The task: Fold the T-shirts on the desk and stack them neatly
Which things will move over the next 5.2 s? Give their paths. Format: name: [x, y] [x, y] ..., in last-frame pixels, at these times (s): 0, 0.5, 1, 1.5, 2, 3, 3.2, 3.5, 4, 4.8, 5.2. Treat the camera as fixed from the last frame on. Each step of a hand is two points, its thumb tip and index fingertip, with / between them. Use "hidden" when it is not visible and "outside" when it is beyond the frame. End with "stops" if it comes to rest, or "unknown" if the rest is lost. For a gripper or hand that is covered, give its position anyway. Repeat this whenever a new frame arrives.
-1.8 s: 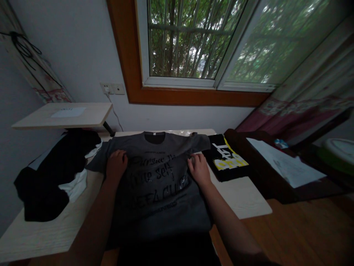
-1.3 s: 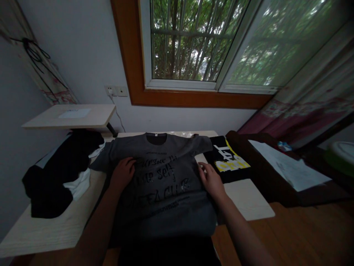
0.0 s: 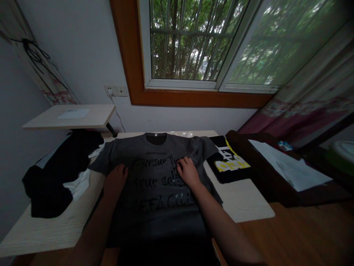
dark gray T-shirt with black lettering: [157, 185] [157, 193] [156, 216] [155, 216] [154, 209] [153, 202] [152, 202] [155, 201] [159, 200] stops
left hand: [126, 169]/[125, 169] [125, 177]/[123, 178] [121, 196]/[120, 197] [133, 163]/[131, 157] [129, 155]/[127, 149] [120, 153]/[120, 147] [121, 154]/[120, 147] [122, 155]/[123, 150] [136, 151]/[135, 144] [138, 156]/[137, 149] [127, 156]/[126, 150]
right hand: [178, 165]/[177, 164] [178, 170]/[181, 176] [182, 188]/[186, 197] [174, 160]/[173, 153] [169, 151]/[169, 145] [200, 152]/[199, 146] [203, 147]/[205, 146] [219, 143]/[223, 143] [237, 141]/[235, 139] [170, 154]/[171, 147] [185, 154]/[187, 147]

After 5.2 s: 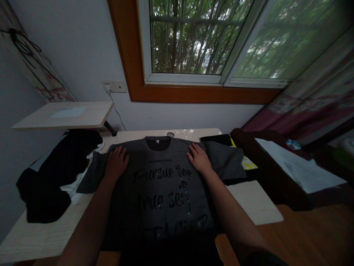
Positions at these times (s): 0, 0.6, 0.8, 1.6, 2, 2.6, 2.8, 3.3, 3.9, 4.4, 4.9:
dark gray T-shirt with black lettering: [160, 203] [160, 202] [160, 198] [160, 186] [160, 186] [161, 186] [161, 186] [161, 185] [160, 183] [160, 178] [160, 175]
left hand: [128, 157]/[126, 149] [135, 149]/[133, 143] [134, 146]/[132, 140] [136, 142]/[133, 135] [131, 149]/[129, 142] [124, 168]/[124, 161] [123, 169]/[123, 160] [124, 158]/[123, 151] [124, 148]/[123, 141] [125, 142]/[124, 136] [125, 142]/[125, 137]
right hand: [188, 154]/[190, 146] [181, 147]/[182, 141] [180, 144]/[182, 138] [179, 138]/[181, 132] [182, 142]/[183, 136] [191, 157]/[190, 151] [192, 158]/[191, 152] [190, 151]/[190, 145] [188, 143]/[190, 138] [187, 139]/[189, 134] [186, 138]/[189, 133]

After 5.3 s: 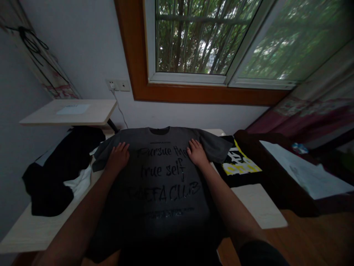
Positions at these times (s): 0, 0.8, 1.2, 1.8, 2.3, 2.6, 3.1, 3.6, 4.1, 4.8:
dark gray T-shirt with black lettering: [161, 174] [161, 175] [161, 174] [160, 170] [157, 163] [157, 163] [157, 163] [159, 166] [160, 171] [160, 172]
left hand: [128, 153]/[129, 146] [111, 174]/[110, 163] [111, 173]/[112, 161] [112, 163]/[112, 154] [111, 157]/[110, 150] [111, 157]/[111, 149] [109, 171]/[105, 161] [109, 180]/[102, 171] [109, 190]/[108, 175] [126, 163]/[127, 158]
right hand: [188, 148]/[190, 142] [201, 170]/[204, 162] [199, 166]/[203, 158] [197, 157]/[200, 151] [189, 146]/[191, 140] [191, 147]/[192, 140] [204, 166]/[204, 157] [214, 183]/[212, 172] [216, 199]/[210, 186] [195, 161]/[195, 156]

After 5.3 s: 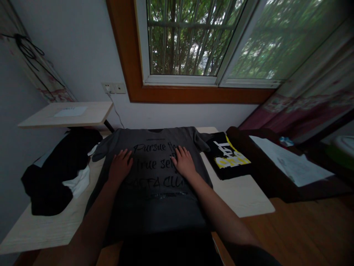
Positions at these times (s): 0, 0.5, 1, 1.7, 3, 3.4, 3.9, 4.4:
dark gray T-shirt with black lettering: [157, 168] [157, 168] [157, 168] [157, 172] [159, 185] [159, 193] stops
left hand: [131, 159]/[131, 152] [112, 165]/[111, 159] [106, 170]/[104, 165] [101, 187]/[101, 182] [106, 173]/[104, 165] [102, 181]/[101, 173] [136, 163]/[134, 154] [130, 149]/[126, 143]
right hand: [174, 157]/[177, 149] [193, 160]/[192, 154] [200, 165]/[196, 160] [202, 173]/[199, 167] [201, 163]/[198, 158] [204, 170]/[201, 163] [179, 159]/[178, 152] [178, 145]/[180, 139]

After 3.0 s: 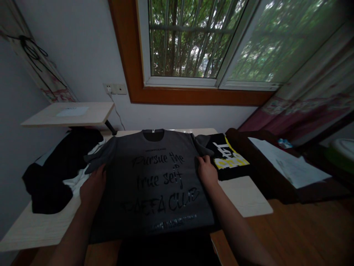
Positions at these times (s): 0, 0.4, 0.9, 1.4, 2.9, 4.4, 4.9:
dark gray T-shirt with black lettering: [158, 185] [159, 193] stops
left hand: [106, 172]/[104, 165] [102, 180]/[101, 173] [136, 163]/[134, 155] [130, 149]/[127, 143] [129, 149]/[126, 143] [135, 154]/[137, 150] [167, 166]/[173, 158]
right hand: [200, 164]/[198, 158] [204, 170]/[200, 164] [179, 159]/[178, 152] [178, 146]/[179, 140] [197, 154]/[200, 151] [207, 170]/[205, 168] [201, 171]/[201, 174]

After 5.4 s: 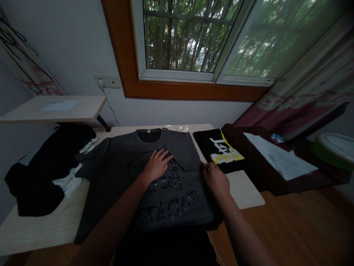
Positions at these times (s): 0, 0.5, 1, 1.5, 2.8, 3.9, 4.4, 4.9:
left hand: [165, 164]/[173, 157] [167, 163]/[172, 153] [168, 163]/[175, 153] [182, 152]/[180, 145] [169, 159]/[171, 147] [169, 167]/[176, 161] [172, 167]/[179, 161] [173, 164]/[176, 161]
right hand: [204, 167]/[205, 168] [190, 165]/[186, 161] [196, 161]/[192, 158] [198, 161]/[194, 159] [198, 167]/[195, 159] [177, 145]/[180, 137] [180, 142]/[180, 136] [185, 167]/[181, 162]

